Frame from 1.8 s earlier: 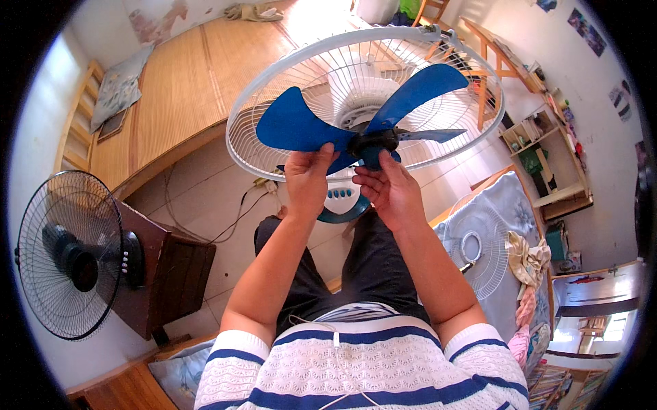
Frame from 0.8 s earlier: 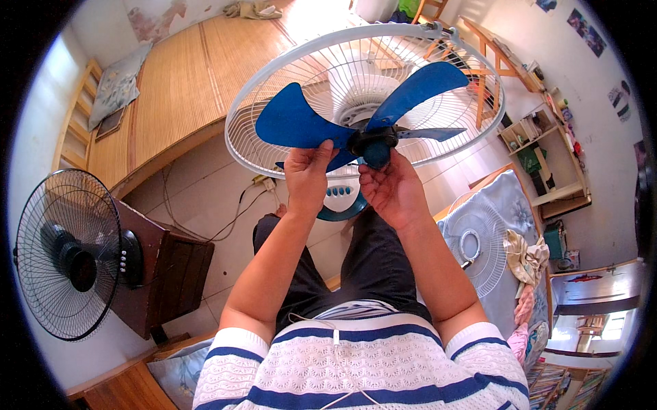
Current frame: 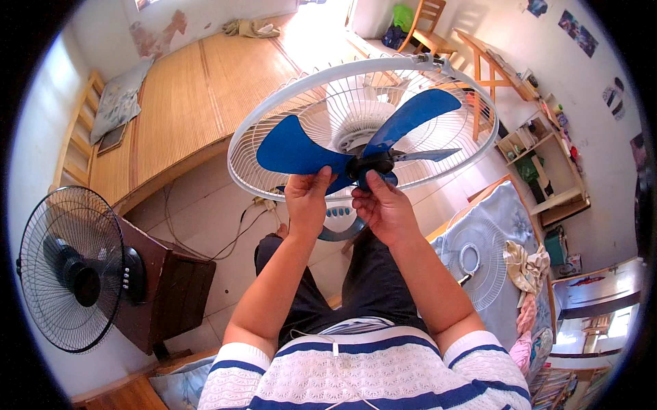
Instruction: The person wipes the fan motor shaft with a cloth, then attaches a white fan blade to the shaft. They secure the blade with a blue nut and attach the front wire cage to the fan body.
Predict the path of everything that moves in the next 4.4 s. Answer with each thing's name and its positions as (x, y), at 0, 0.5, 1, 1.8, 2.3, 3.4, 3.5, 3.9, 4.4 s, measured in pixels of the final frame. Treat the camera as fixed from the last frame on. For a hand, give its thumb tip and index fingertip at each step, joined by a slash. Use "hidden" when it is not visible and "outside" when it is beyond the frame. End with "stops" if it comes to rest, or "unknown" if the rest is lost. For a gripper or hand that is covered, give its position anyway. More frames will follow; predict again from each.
white table fan with blue base: (357, 138) (357, 138) (357, 138) (357, 138) (357, 138) (357, 138) (357, 138) (349, 147) (338, 153)
blue fan blade assembly: (368, 164) (367, 164) (368, 163) (369, 164) (370, 167) (367, 166) (367, 166) (361, 174) (356, 173)
blue plastic blade nut: (372, 180) (371, 179) (373, 179) (371, 181) (373, 182) (380, 229) (381, 231) (371, 210) (367, 195)
left hand: (327, 170)/(325, 159) (326, 169)/(324, 162) (327, 170)/(325, 164) (326, 171)/(325, 166) (325, 171)/(323, 165) (318, 184)/(316, 173) (302, 213)/(304, 201) (299, 212)/(286, 200) (309, 221)/(291, 214)
right hand: (372, 172)/(365, 182) (388, 167)/(367, 180) (391, 172)/(377, 182) (385, 171)/(379, 181) (362, 189)/(384, 182) (376, 233)/(381, 219) (380, 230)/(381, 221) (366, 207)/(374, 202) (361, 191)/(368, 186)

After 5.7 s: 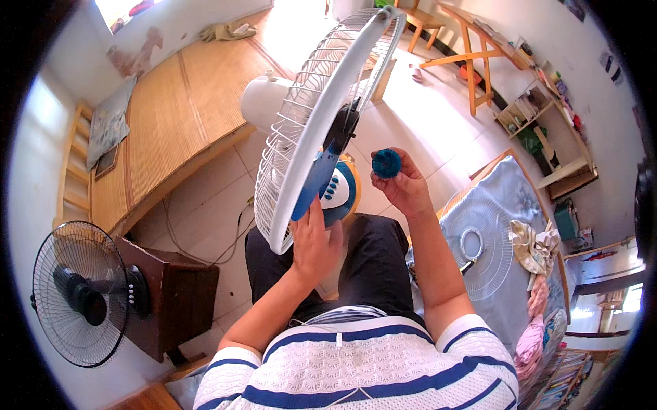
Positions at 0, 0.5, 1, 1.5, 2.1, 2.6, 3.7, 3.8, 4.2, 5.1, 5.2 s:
blue plastic blade nut: (386, 163) (375, 143) (367, 135) hidden hidden hidden (365, 137) (367, 137) (363, 136) (361, 140) (360, 142)
left hand: (335, 225)/(315, 189) (349, 181)/(320, 152) (344, 167)/(333, 152) (341, 163)/(331, 144) (340, 165)/(328, 145) (340, 165)/(331, 146) (337, 167)/(329, 149) stops
right hand: (398, 175)/(391, 147) (369, 156)/(377, 130) (366, 153)/(375, 129) (363, 152)/(373, 128) (363, 151)/(371, 128) (366, 140)/(369, 127) (363, 136)/(367, 137) (362, 136)/(366, 138) (360, 137)/(366, 139) stops

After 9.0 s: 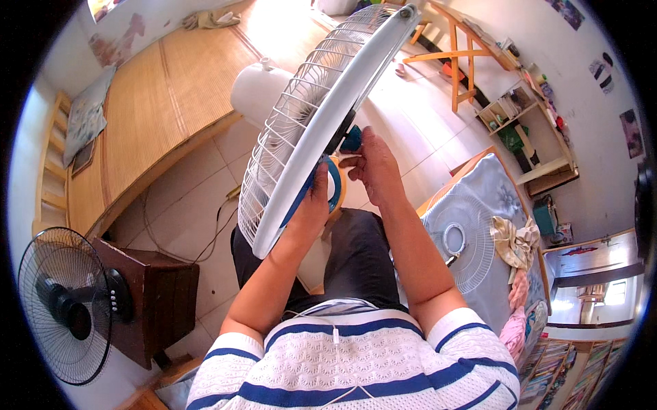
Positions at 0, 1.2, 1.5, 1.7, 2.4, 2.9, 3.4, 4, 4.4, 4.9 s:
right hand: (360, 134)/(354, 135) (363, 135)/(357, 135) (362, 136)/(353, 144) (374, 133)/(360, 138) (373, 138)/(360, 140) (369, 135)/(363, 134) (371, 132)/(362, 137) (358, 134)/(349, 147) (351, 130)/(343, 146) (345, 140)/(350, 142)

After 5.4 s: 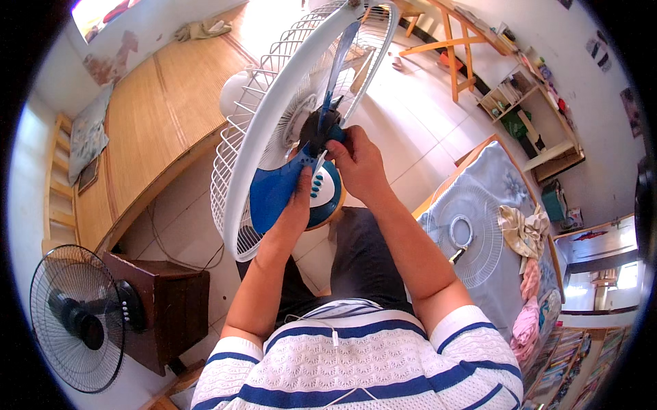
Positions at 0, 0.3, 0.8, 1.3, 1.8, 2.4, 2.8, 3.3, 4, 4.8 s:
white table fan with blue base: (291, 131) (292, 133) (303, 135) (269, 139) (273, 135) (267, 131) (273, 132) (279, 138) (279, 138) (256, 143)
blue fan blade assembly: (319, 129) (318, 130) (314, 131) (297, 135) (278, 128) (277, 123) (301, 122) (313, 122) stops
blue plastic blade nut: (335, 135) (334, 137) (326, 136) (310, 139) (286, 133) (281, 127) (307, 126) (318, 124) stops
gray-brown wiping rag: hidden hidden hidden hidden (418, 262) (418, 262) (406, 260) (415, 250) (362, 226) (361, 179)
left hand: (311, 167)/(307, 161) (309, 169)/(304, 163) (315, 210)/(291, 187) (297, 226)/(276, 210) (297, 214)/(274, 192) (291, 212)/(266, 181) (291, 213)/(268, 190) (296, 240)/(285, 221) (327, 206)/(332, 207) (305, 210)/(288, 201)
right hand: (330, 144)/(341, 140) (330, 146)/(343, 140) (350, 186)/(348, 184) (338, 192)/(339, 176) (321, 202)/(326, 178) (363, 214)/(363, 195) (408, 258)/(409, 255) (418, 238)/(421, 234) (381, 202)/(373, 199) (351, 173)/(347, 168)

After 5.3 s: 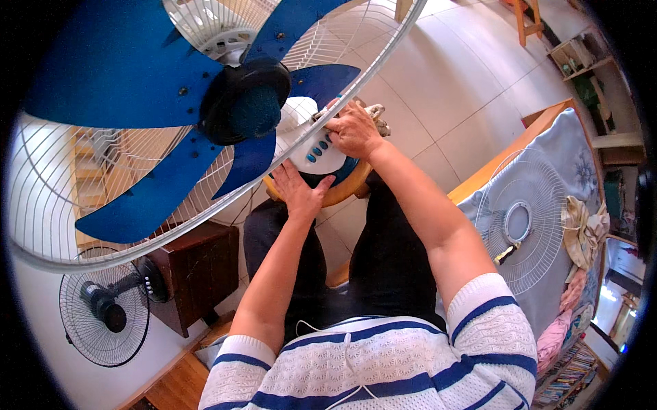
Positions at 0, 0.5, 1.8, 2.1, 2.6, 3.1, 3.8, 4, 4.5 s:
white table fan with blue base: (246, 118) (246, 117) (259, 114) (264, 112) (273, 108) (274, 107) (279, 110) stops
gray-brown wiping rag: (372, 119) (372, 172) (366, 182) (369, 157) (360, 173) (353, 158) (340, 137) (343, 135) (348, 169)
left hand: (336, 178)/(282, 152) (336, 178)/(282, 152) (335, 176)/(283, 153) (340, 177)/(285, 151) (337, 176)/(287, 152) (336, 175)/(287, 151) (342, 179)/(287, 151) (342, 179)/(288, 152) (320, 171)/(290, 150)
right hand: (334, 129)/(320, 123) (348, 177)/(344, 165) (333, 183)/(333, 174) (347, 157)/(347, 148) (340, 169)/(340, 156) (331, 158)/(336, 150) (344, 142)/(346, 138) (348, 140)/(352, 136) (304, 172)/(303, 168)

